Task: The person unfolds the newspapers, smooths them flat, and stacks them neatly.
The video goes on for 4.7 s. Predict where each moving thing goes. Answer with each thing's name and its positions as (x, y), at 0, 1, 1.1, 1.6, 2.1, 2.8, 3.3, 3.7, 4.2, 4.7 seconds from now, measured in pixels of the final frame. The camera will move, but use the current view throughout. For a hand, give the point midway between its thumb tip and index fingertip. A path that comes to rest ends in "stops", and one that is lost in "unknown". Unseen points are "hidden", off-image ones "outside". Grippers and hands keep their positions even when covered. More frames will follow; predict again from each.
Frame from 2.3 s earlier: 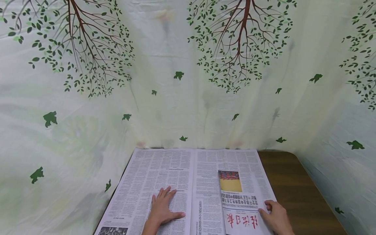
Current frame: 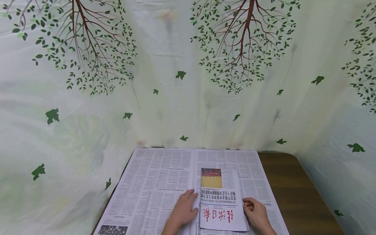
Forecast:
left hand: (192, 200) (203, 200) (203, 201) (218, 206) (226, 209) (235, 206) (228, 201) (228, 204) stops

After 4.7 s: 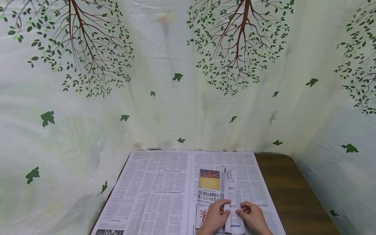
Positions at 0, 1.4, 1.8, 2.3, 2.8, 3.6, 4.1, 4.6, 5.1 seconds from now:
folded newspaper with red masthead: (220, 198) (221, 198) (221, 197) (220, 198) (217, 198) (217, 198) (215, 198) (214, 197) (211, 198)
left hand: (225, 206) (211, 202) (205, 201) (198, 200) (192, 200) (187, 198) (183, 198) (177, 198) (173, 200)
right hand: (232, 209) (233, 209) (233, 209) (233, 209) (234, 208) (238, 204) (239, 205) (241, 206) (243, 206)

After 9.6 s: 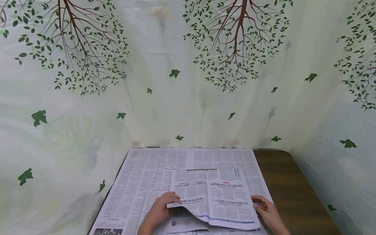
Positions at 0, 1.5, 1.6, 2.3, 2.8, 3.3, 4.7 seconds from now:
left hand: (171, 205) (166, 196) (165, 195) (164, 188) (162, 182) (164, 182) (166, 182)
right hand: (246, 201) (246, 198) (247, 197) (244, 192) (246, 190) (243, 192) (238, 188)

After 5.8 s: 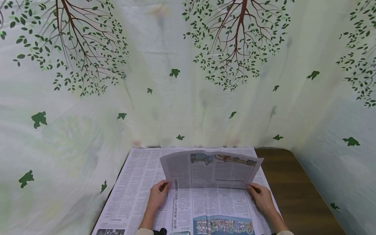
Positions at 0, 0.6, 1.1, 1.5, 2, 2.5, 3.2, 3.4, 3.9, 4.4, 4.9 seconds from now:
left hand: (166, 182) (165, 184) (167, 183) (168, 184) (168, 186) (170, 186) (171, 187) (171, 187) (170, 187) (173, 189) (186, 195)
right hand: (241, 185) (241, 185) (242, 184) (242, 185) (243, 187) (243, 185) (242, 190) (244, 194) (245, 206) (245, 206) (243, 202)

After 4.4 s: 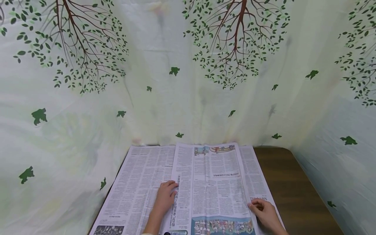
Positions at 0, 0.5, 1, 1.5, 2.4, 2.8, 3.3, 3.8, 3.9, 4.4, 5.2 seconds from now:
left hand: (172, 187) (185, 192) (202, 197) (211, 199) (237, 209) (242, 205) (239, 202) (237, 202) (237, 202) (234, 201) (226, 204)

